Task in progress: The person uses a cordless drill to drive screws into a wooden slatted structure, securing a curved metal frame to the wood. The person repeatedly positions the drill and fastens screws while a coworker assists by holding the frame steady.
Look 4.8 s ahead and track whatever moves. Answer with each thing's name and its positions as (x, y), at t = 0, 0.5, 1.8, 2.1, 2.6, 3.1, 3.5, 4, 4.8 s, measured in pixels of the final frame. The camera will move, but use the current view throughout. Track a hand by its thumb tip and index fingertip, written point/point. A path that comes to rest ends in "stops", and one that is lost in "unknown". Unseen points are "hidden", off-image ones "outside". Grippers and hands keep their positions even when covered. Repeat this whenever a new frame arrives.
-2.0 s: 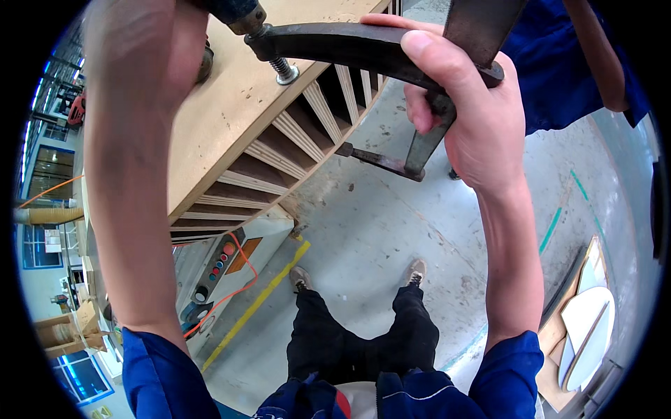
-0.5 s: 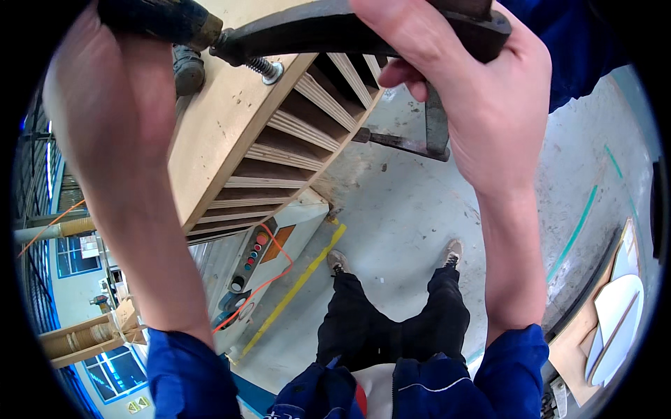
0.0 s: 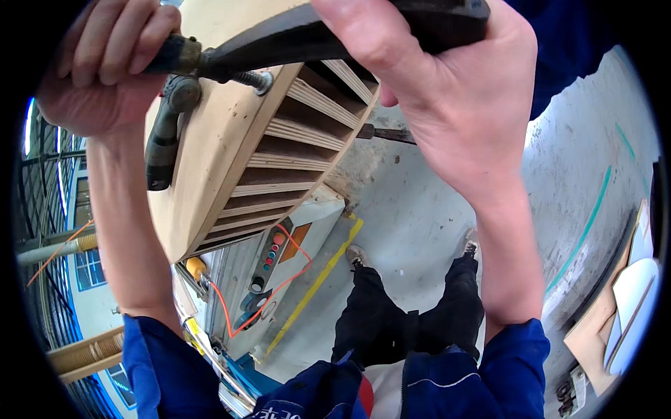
large steel F-clamp with blue handle: (304, 35) (275, 41) outside outside outside outside (273, 39) (267, 17) (317, 23)
right hand: (378, 33)/(340, 28) (310, 52)/(279, 45) (375, 54)/(335, 44) (362, 56)/(325, 46) (379, 66)/(341, 58) (384, 67)/(347, 59) (388, 72)/(350, 60) (409, 57)/(369, 44) (344, 11)/(332, 2)

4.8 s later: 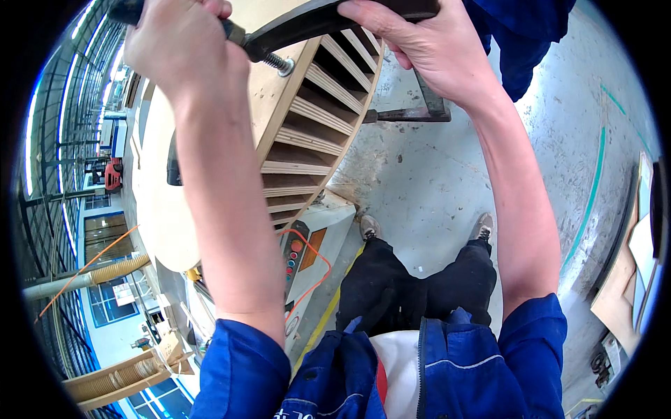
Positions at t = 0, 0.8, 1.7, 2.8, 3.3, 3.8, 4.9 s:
large steel F-clamp with blue handle: (325, 18) (324, 19) (307, 21) (331, 19) (321, 22) (319, 24) (326, 35)
left hand: outside/(170, 6) outside (137, 30)/outside (174, 33)/(176, 6) (175, 31)/(171, 5) (173, 32)/(162, 16) (149, 55)/(140, 30)
right hand: (346, 4)/(335, 2) outside (357, 3)/(332, 0) (335, 22)/(329, 5) (343, 3)/(333, 9) (338, 4)/(333, 8) (352, 25)/(337, 22)

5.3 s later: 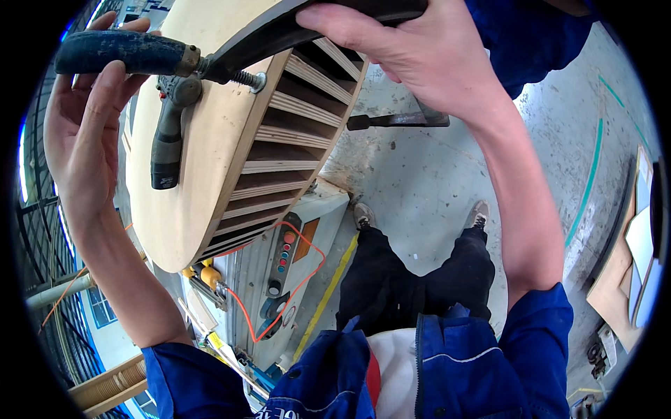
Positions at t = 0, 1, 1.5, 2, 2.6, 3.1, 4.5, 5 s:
large steel F-clamp with blue handle: (285, 27) (285, 25) (282, 26) (289, 26) (291, 23) (278, 25) (302, 2) (300, 3)
right hand: (310, 10)/(315, 23) (294, 11)/outside (309, 13)/(301, 10) (311, 12)/(300, 8) (311, 1)/outside (304, 11)/outside (322, 16)/(329, 8) (319, 7)/outside

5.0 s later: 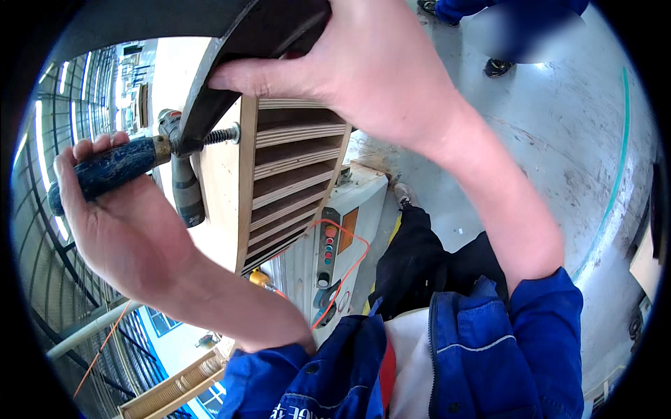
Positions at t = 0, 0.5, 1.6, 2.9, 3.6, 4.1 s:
large steel F-clamp with blue handle: (229, 58) (233, 44) (223, 42) (202, 56) (163, 41) (149, 71)
left hand: (59, 171)/(76, 154) (46, 201)/(71, 206) (50, 175)/(73, 184) (59, 151)/(83, 157) (43, 204)/(69, 212) (41, 195)/(65, 214)
right hand: (227, 79)/(238, 55) (241, 68)/(254, 42) (258, 91)/(273, 53) (254, 92)/(288, 64) (264, 58)/(269, 43) (265, 166)/(276, 138)

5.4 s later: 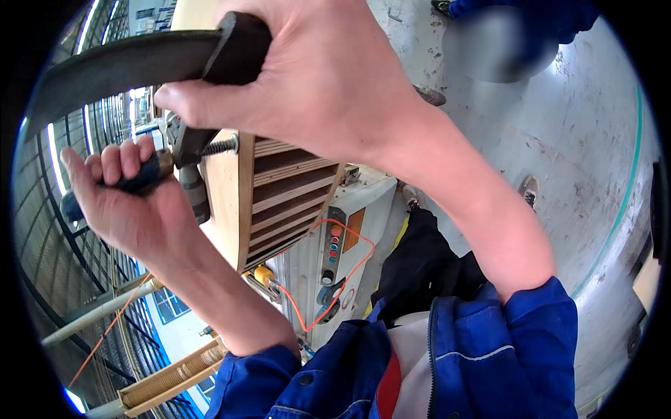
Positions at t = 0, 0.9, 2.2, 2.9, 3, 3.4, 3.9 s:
large steel F-clamp with blue handle: (215, 73) (183, 67) (268, 76) (270, 87) (276, 84) (294, 81) (293, 87)
black and grey cordless drill: (194, 192) (194, 192) (173, 208) (155, 175) (155, 174) (148, 163) (145, 156)
left hand: (67, 165)/(98, 185) (163, 175)/(139, 157) (184, 243)/(185, 234) (161, 214)/(167, 199) (160, 213)/(165, 199) (149, 205)/(156, 188) (144, 199)/(151, 180)
right hand: (205, 110)/(253, 79) (223, 98)/(248, 63) (257, 75)/(293, 55) (260, 87)/(295, 57) (265, 86)/(300, 56) (282, 87)/(318, 55) (280, 90)/(316, 53)

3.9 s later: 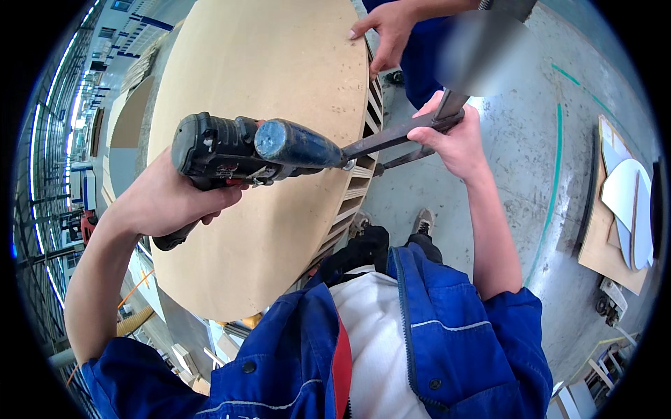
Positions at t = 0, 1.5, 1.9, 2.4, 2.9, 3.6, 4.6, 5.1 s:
black and grey cordless drill: (220, 155) (205, 194) (202, 201) (180, 192) (201, 152) (194, 166) (217, 210) (211, 201)
left hand: (233, 198)/(234, 181) (224, 222)/(231, 198) (230, 223)/(236, 204) (225, 220)/(221, 219) (215, 206)/(207, 208) (225, 222)/(220, 217) (236, 245)/(231, 242) (232, 234)/(234, 222)
right hand: (402, 133)/(418, 118) (392, 140)/(407, 126) (390, 144)/(408, 129) (388, 143)/(416, 133) (383, 149)/(413, 131) (383, 150)/(414, 132) (393, 135)/(408, 123) (392, 136)/(410, 125)

